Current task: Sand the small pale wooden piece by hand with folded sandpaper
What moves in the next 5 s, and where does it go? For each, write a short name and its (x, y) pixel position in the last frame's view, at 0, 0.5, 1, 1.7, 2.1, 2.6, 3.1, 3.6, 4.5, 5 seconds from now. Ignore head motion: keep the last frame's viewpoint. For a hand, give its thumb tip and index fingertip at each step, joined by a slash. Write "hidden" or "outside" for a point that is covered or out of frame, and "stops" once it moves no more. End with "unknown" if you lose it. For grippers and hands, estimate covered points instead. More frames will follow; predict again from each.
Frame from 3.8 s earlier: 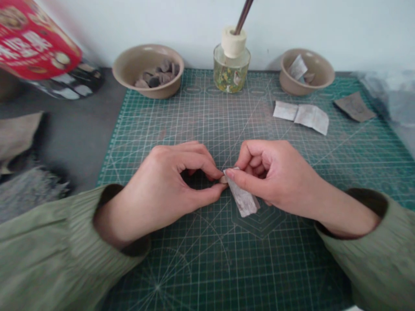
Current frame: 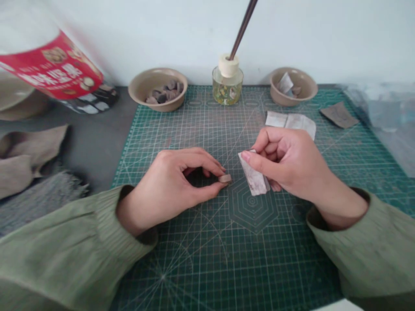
small pale wooden piece: (225, 179) hidden hidden (222, 183) (218, 188) (217, 188) (216, 187) stops
folded sandpaper with pale backing: (254, 175) (258, 165) (258, 166) (244, 171) (232, 198) (231, 198) (228, 197) (229, 201) (226, 195) (228, 202)
left hand: (227, 180)/(224, 182) (212, 170)/(229, 169) (213, 173)/(209, 185) (221, 185)/(221, 185) (215, 186)/(216, 192) (218, 188)/(217, 192) (215, 187)/(214, 192) (214, 186)/(213, 192) stops
right hand: (225, 166)/(255, 163) (231, 147)/(261, 151) (232, 149)/(261, 152) (213, 156)/(252, 160) (203, 191)/(234, 188) (216, 185)/(232, 191) (203, 185)/(229, 190) (212, 189)/(229, 191) (214, 182)/(228, 186) (215, 190)/(229, 195)

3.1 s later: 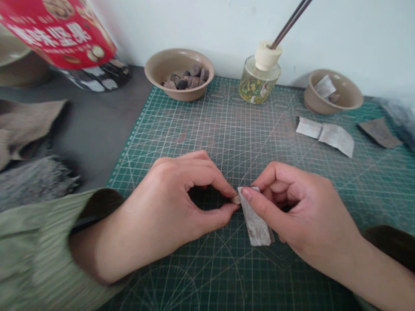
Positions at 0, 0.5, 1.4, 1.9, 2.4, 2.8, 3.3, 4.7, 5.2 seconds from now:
folded sandpaper with pale backing: (255, 218) (254, 221) (251, 213) (252, 222) (260, 226) (250, 217) (255, 221) stops
right hand: (225, 197)/(255, 208) (232, 201)/(255, 209) (235, 194)/(255, 202) (236, 204)/(255, 215) (233, 209)/(257, 214) (233, 202)/(255, 206) (232, 202)/(253, 208) (234, 199)/(255, 208) (238, 198)/(259, 209)

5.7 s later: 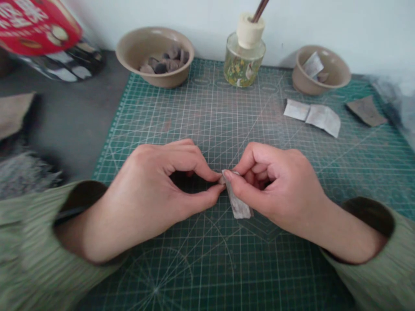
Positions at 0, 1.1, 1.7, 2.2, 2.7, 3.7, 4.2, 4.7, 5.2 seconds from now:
small pale wooden piece: (222, 180) (226, 184) (226, 186) (232, 183) (230, 183) (228, 183) stops
folded sandpaper with pale backing: (238, 196) (255, 196) (255, 199) (257, 192) (260, 185) (250, 197) (242, 204) (241, 203) (247, 201)
left hand: (217, 184)/(214, 193) (225, 184)/(226, 191) (225, 185)/(228, 190) (209, 178)/(235, 184) (217, 194)/(222, 198) (222, 183)/(226, 185) (221, 186)/(221, 190) (221, 185)/(221, 187) (223, 185)/(227, 187)
right hand: (225, 182)/(244, 190) (228, 183)/(257, 186) (233, 184)/(255, 189) (228, 175)/(255, 182) (228, 167)/(260, 173) (232, 179)/(248, 188) (228, 184)/(243, 195) (228, 185)/(245, 194) (227, 184)/(250, 191)

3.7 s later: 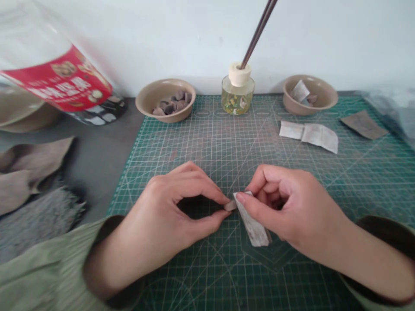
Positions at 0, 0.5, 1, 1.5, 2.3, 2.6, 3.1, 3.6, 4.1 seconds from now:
folded sandpaper with pale backing: (252, 220) (245, 228) (243, 228) (249, 225) (253, 222) (252, 220) (250, 224) (250, 227) (249, 229)
right hand: (234, 202)/(250, 211) (230, 207)/(245, 219) (230, 208)/(247, 218) (230, 207)/(252, 214) (230, 209)/(254, 212) (221, 205)/(254, 208) (231, 202)/(246, 211) (231, 205)/(246, 214) (233, 204)/(248, 215)

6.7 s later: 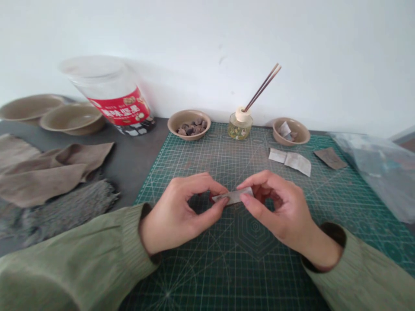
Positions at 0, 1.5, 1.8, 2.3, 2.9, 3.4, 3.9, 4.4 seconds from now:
folded sandpaper with pale backing: (233, 196) (232, 177) (235, 171) (231, 179) (237, 181) (237, 187) (235, 188) (232, 192)
left hand: (225, 197)/(230, 204) (227, 191)/(223, 152) (234, 190)/(225, 172) (236, 188)/(229, 189) (234, 191)/(229, 190) (237, 190)/(222, 196) (235, 187)/(227, 191) (234, 180)/(224, 202)
right hand: (234, 199)/(238, 194) (232, 193)/(244, 187) (240, 188)/(249, 192) (227, 196)/(240, 200) (229, 190)/(244, 185) (236, 185)/(247, 190) (236, 192)/(245, 192) (229, 212)/(241, 201)

